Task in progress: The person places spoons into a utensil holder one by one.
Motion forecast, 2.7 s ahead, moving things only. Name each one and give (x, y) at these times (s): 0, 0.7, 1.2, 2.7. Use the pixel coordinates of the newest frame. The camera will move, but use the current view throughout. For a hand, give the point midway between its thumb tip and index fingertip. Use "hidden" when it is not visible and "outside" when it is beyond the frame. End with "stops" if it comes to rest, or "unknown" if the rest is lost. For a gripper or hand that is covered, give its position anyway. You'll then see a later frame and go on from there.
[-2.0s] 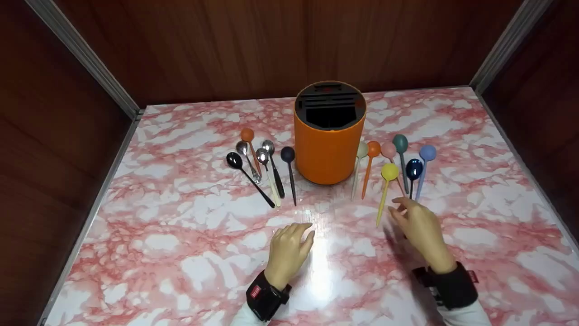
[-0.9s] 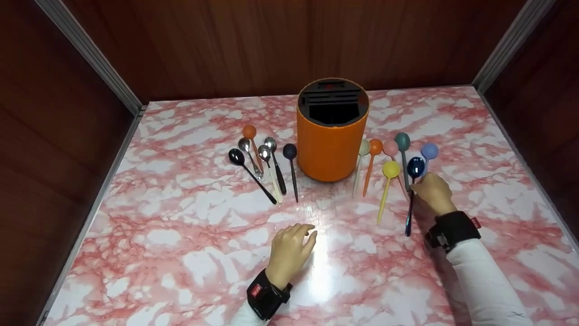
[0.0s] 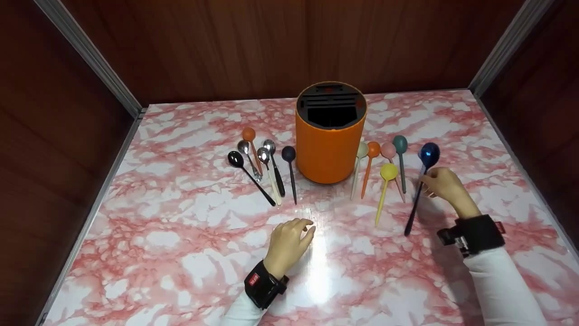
shiny dark blue metal spoon: (421, 185) (413, 133) (392, 104) (324, 62)
left hand: (317, 222) (317, 219) (316, 218) (329, 214)
right hand: (426, 178) (413, 131) (395, 102) (326, 65)

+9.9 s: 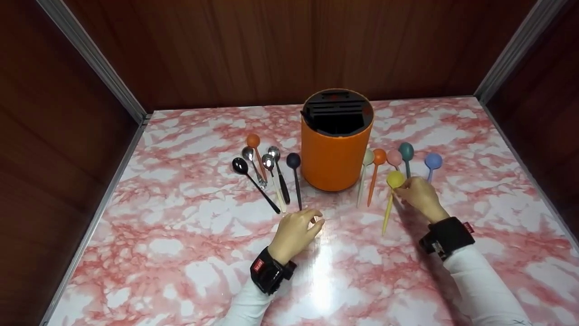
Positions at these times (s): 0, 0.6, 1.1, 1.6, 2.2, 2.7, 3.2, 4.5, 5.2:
yellow plastic spoon: (390, 201) (389, 201) (391, 200) (396, 201) (394, 198) (395, 195) (396, 184) (395, 165) (382, 146)
right hand: (402, 190) (398, 195) (395, 196) (397, 196) (395, 191) (395, 186) (397, 175) (399, 155) (385, 140)

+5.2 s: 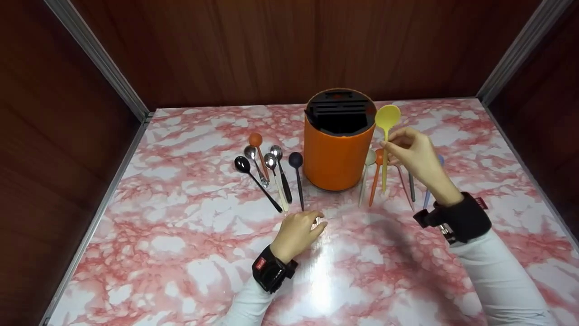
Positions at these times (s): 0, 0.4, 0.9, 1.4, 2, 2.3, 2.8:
yellow plastic spoon: (385, 146) (382, 140) (380, 133) (374, 121) (367, 101) (364, 90) (359, 71)
right hand: (388, 139) (385, 134) (384, 128) (376, 115) (370, 97) (366, 86) (361, 68)

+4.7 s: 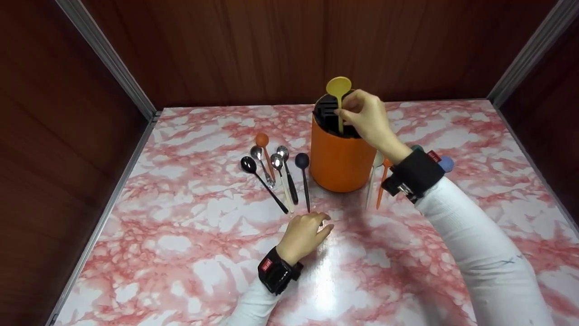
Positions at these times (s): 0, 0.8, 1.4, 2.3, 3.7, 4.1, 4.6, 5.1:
yellow plastic spoon: (340, 110) (339, 124) (334, 120) stops
right hand: (343, 107) (349, 114) (357, 109) (400, 117) (413, 146) (413, 154) (414, 161) (414, 168)

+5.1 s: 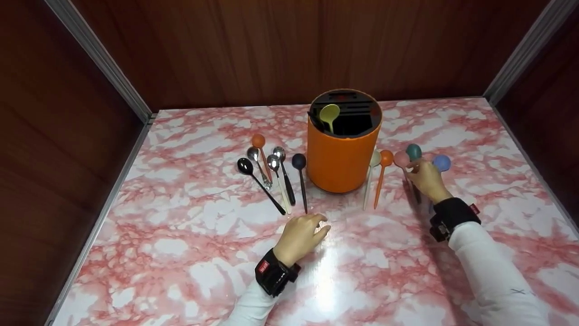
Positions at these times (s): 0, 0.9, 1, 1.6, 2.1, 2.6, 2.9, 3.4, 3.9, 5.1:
pink plastic spoon: (407, 179) (407, 179) (407, 179) (407, 179) (407, 177) (405, 179) (406, 180) (409, 177) (415, 173) (416, 158)
right hand: (411, 167) (410, 170) (410, 171) (409, 173) (408, 175) (408, 175) (407, 178) (413, 175) (417, 166) (421, 147)

